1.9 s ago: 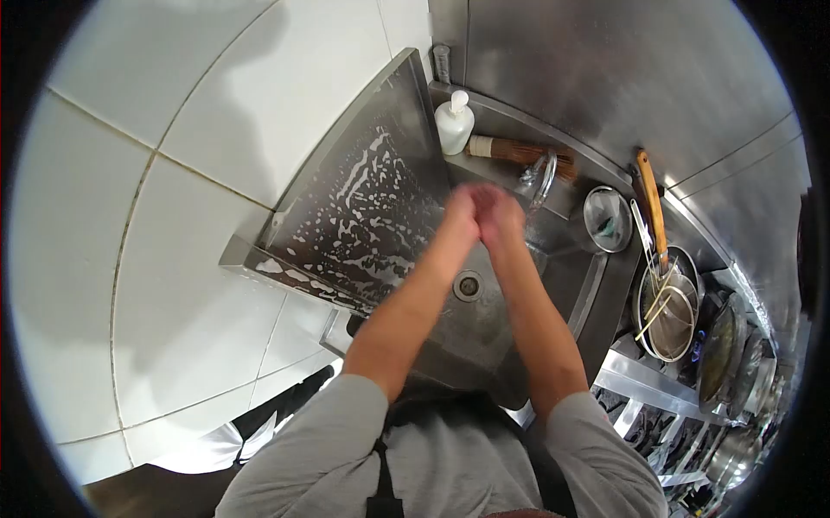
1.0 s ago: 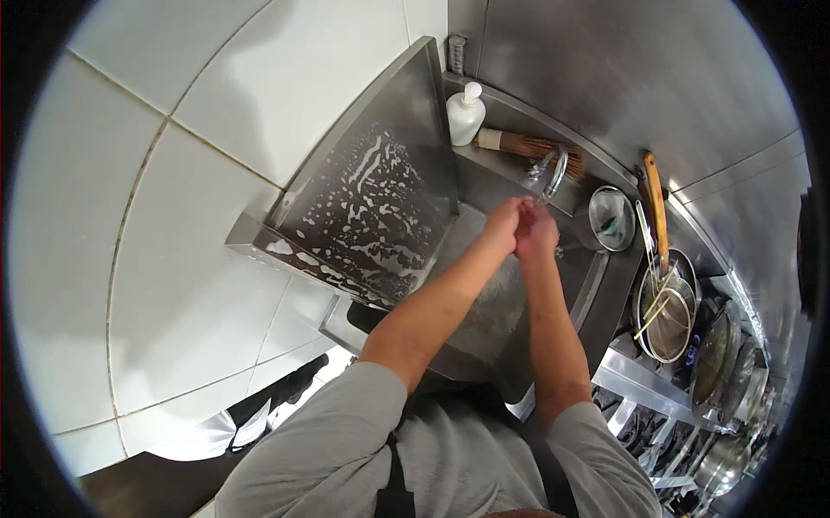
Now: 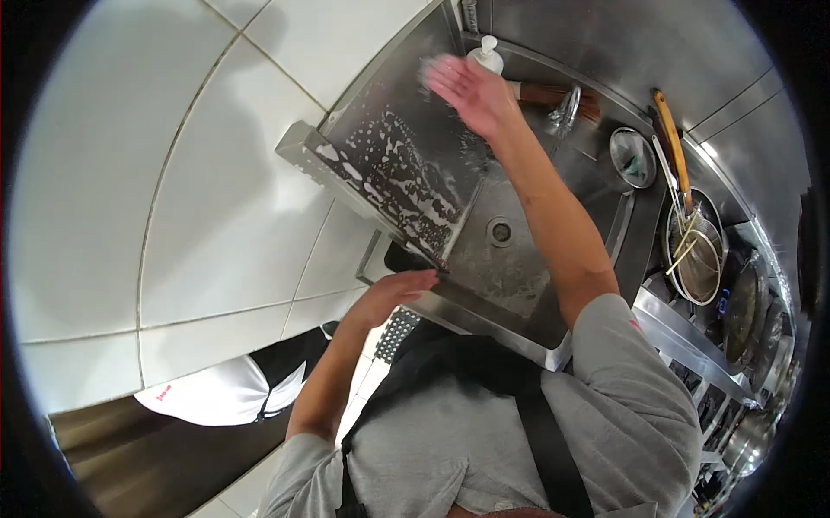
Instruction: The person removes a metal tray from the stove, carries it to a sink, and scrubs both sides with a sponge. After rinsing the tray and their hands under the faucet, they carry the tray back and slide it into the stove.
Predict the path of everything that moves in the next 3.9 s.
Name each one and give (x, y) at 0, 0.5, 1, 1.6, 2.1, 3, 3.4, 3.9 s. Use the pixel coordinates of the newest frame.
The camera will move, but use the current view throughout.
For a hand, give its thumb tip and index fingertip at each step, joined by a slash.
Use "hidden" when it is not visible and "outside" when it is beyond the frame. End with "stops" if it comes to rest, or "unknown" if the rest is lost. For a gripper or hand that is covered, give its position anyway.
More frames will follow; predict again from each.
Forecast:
left hand: (417, 283)/(432, 275) (366, 439)/(363, 435) (366, 439)/(357, 428) (359, 438)/(353, 430) (355, 443)/(350, 432) (361, 415)/(362, 413) (352, 409)/(353, 406) (363, 406)/(363, 401)
right hand: (472, 60)/(445, 63) (550, 132)/(541, 129) (542, 137)/(531, 136) (533, 138)/(520, 142) (510, 144)/(499, 149) (459, 90)/(440, 93) (373, 141)/(349, 119) (543, 130)/(534, 127)

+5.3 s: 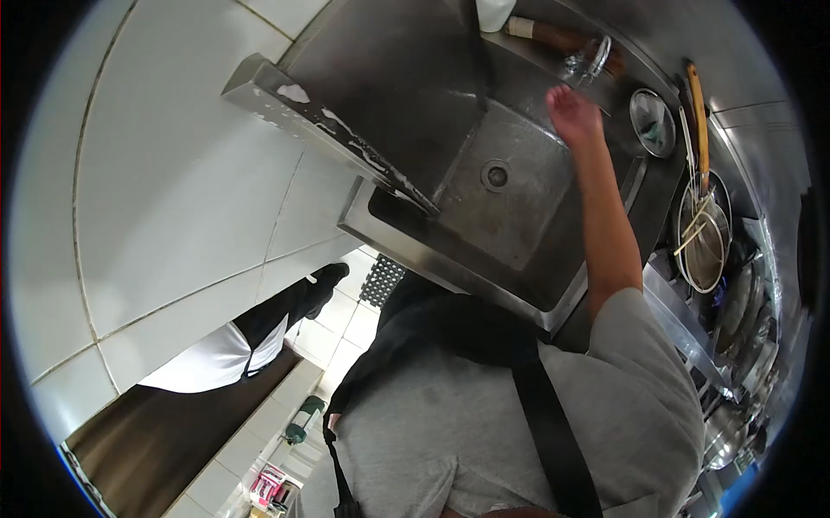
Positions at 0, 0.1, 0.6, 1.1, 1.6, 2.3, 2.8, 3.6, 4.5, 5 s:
left hand: (349, 385)/(347, 377) (346, 377)/(344, 368) (342, 382)/(341, 375) (331, 365)/(333, 361) (338, 335)/(341, 332) (345, 343)/(347, 340) (287, 155)/(305, 136) (344, 186)/(358, 183) (390, 202)/(397, 198) (375, 178)/(399, 183)
right hand: (572, 91)/(562, 87) (538, 58)/(520, 54) (569, 91)/(558, 90) (554, 106)/(549, 108) (328, 21)/(317, 53) (510, 141)/(507, 140) (377, 49)/(362, 78) (566, 86)/(555, 87) (564, 97)/(552, 93) (492, 148)/(482, 152)

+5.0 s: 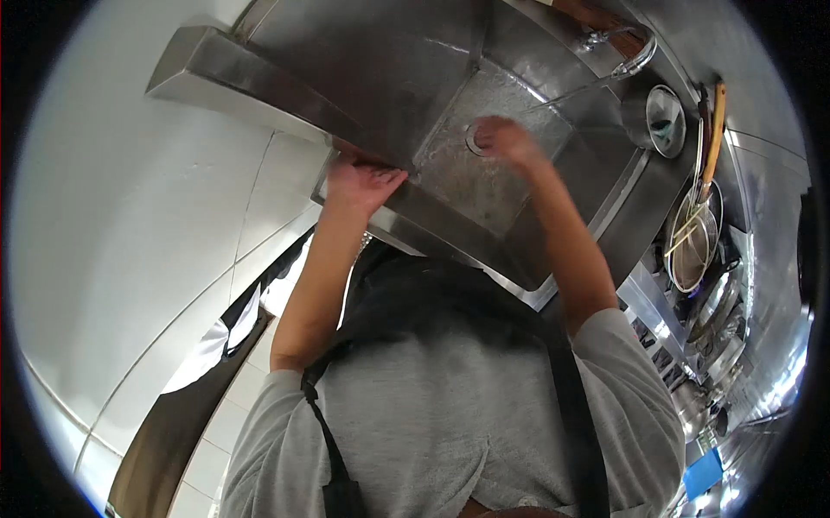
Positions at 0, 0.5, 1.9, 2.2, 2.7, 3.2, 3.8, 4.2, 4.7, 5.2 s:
left hand: (357, 148)/(384, 152) (370, 150)/(393, 137) (333, 103)/(302, 97) (393, 174)/(336, 123) (429, 260)/(430, 233) (423, 326)/(423, 310) (513, 430)/(521, 421) (538, 429)/(541, 422) (585, 431)/(585, 425) (584, 413)/(580, 408)
right hand: (493, 120)/(480, 122) (443, 158)/(428, 145) (543, 143)/(579, 130) (525, 206)/(551, 187) (474, 377)/(474, 380) (422, 394)/(419, 391) (421, 425)/(418, 421) (386, 393)/(387, 395) (513, 453)/(509, 448) (573, 413)/(568, 409)

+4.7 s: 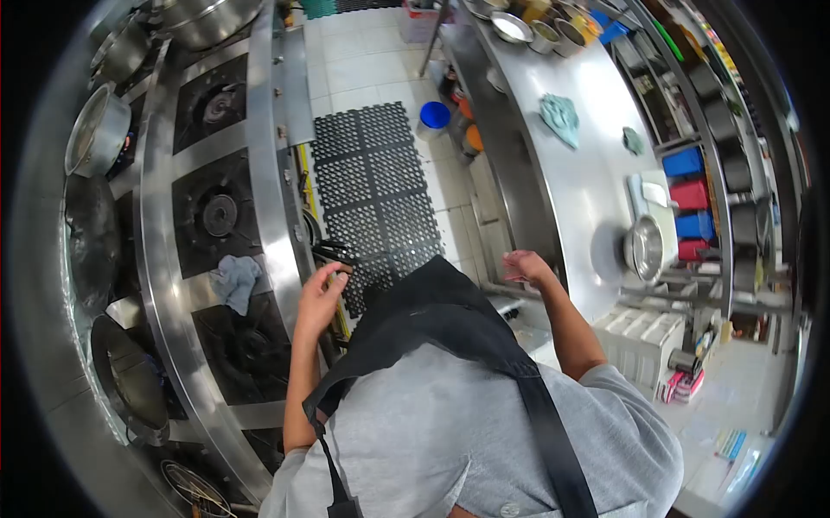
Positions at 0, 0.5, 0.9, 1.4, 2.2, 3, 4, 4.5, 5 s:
flat stained metal tray: (297, 85) (297, 85) (292, 78) (311, 68) (354, 70) (348, 23) outside outside outside
left hand: (343, 279)/(340, 269) (327, 344)/(331, 355) (362, 296)/(370, 311) (395, 290)/(399, 305) (364, 300)/(364, 310) (350, 191)/(343, 173) (531, 471)/(511, 489) outside outside
right hand: (507, 256)/(504, 259) (388, 126)/(392, 133) (299, 85)/(299, 93) (344, 65)/(340, 69) (394, 68)/(390, 71) (425, 21)/(421, 24) (349, 513)/(346, 509) outside outside

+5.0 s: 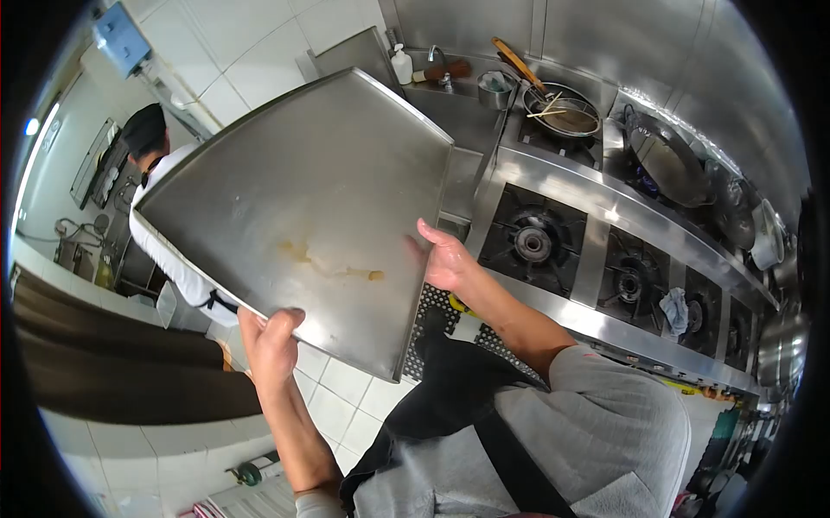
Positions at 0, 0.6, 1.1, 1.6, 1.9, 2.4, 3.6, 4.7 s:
flat stained metal tray: (318, 210) (381, 105) (393, 103) (393, 110) (401, 107) (408, 102) (396, 108) (402, 123)
green soapy sponge: (495, 84) (495, 84) (495, 84) (495, 84) (495, 84) (493, 86) (372, 93) (396, 108)
left hand: (294, 312)/(289, 288) (351, 94)/(351, 98) (377, 84)/(380, 89) (372, 86)/(366, 82) (374, 88)/(363, 84) (375, 85)/(365, 88) (362, 77)/(361, 93) (363, 86)/(359, 98)
right hand: (422, 223)/(403, 227) (433, 153)/(398, 172) (434, 144)/(410, 161) (423, 93)/(437, 91) (494, 83)/(498, 75) (494, 90)/(498, 85) (372, 98)/(380, 92) (394, 117)/(409, 113)

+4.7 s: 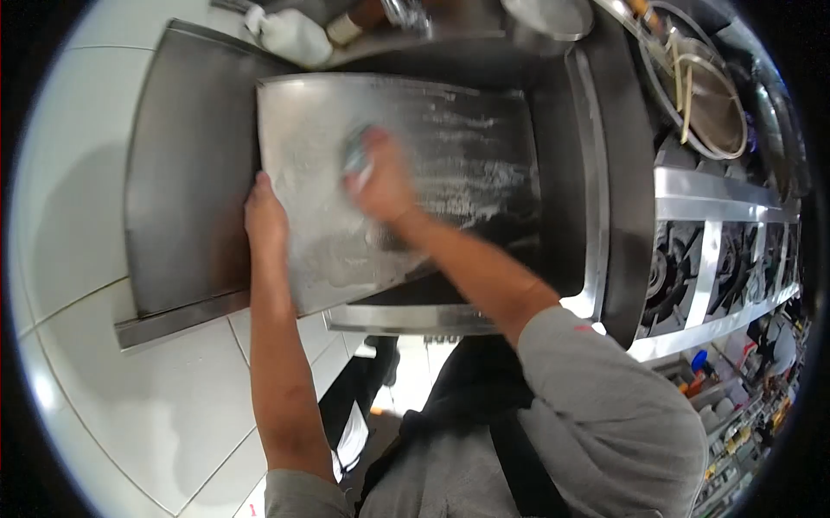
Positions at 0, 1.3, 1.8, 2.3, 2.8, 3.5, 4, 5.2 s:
flat stained metal tray: (396, 184) (386, 174) (395, 166) (390, 169) (386, 175) (385, 197) (385, 214) (401, 204)
green soapy sponge: (358, 153) (520, 108) (361, 90) (295, 118) (352, 94) (346, 275) (422, 246) (354, 271)
left hand: (261, 174)/(271, 183) (267, 172)/(263, 184) (274, 163)/(273, 171) (267, 163)/(272, 174) (266, 171)/(270, 175) (261, 172)/(272, 173) (256, 174)/(263, 176) (266, 168)/(284, 162)
right hand: (369, 178)/(389, 143) (503, 117)/(514, 120) (360, 97)/(374, 83) (295, 127)/(294, 106) (339, 102)/(356, 86) (366, 289)/(347, 296) (422, 252)/(417, 245) (369, 279)/(385, 256)

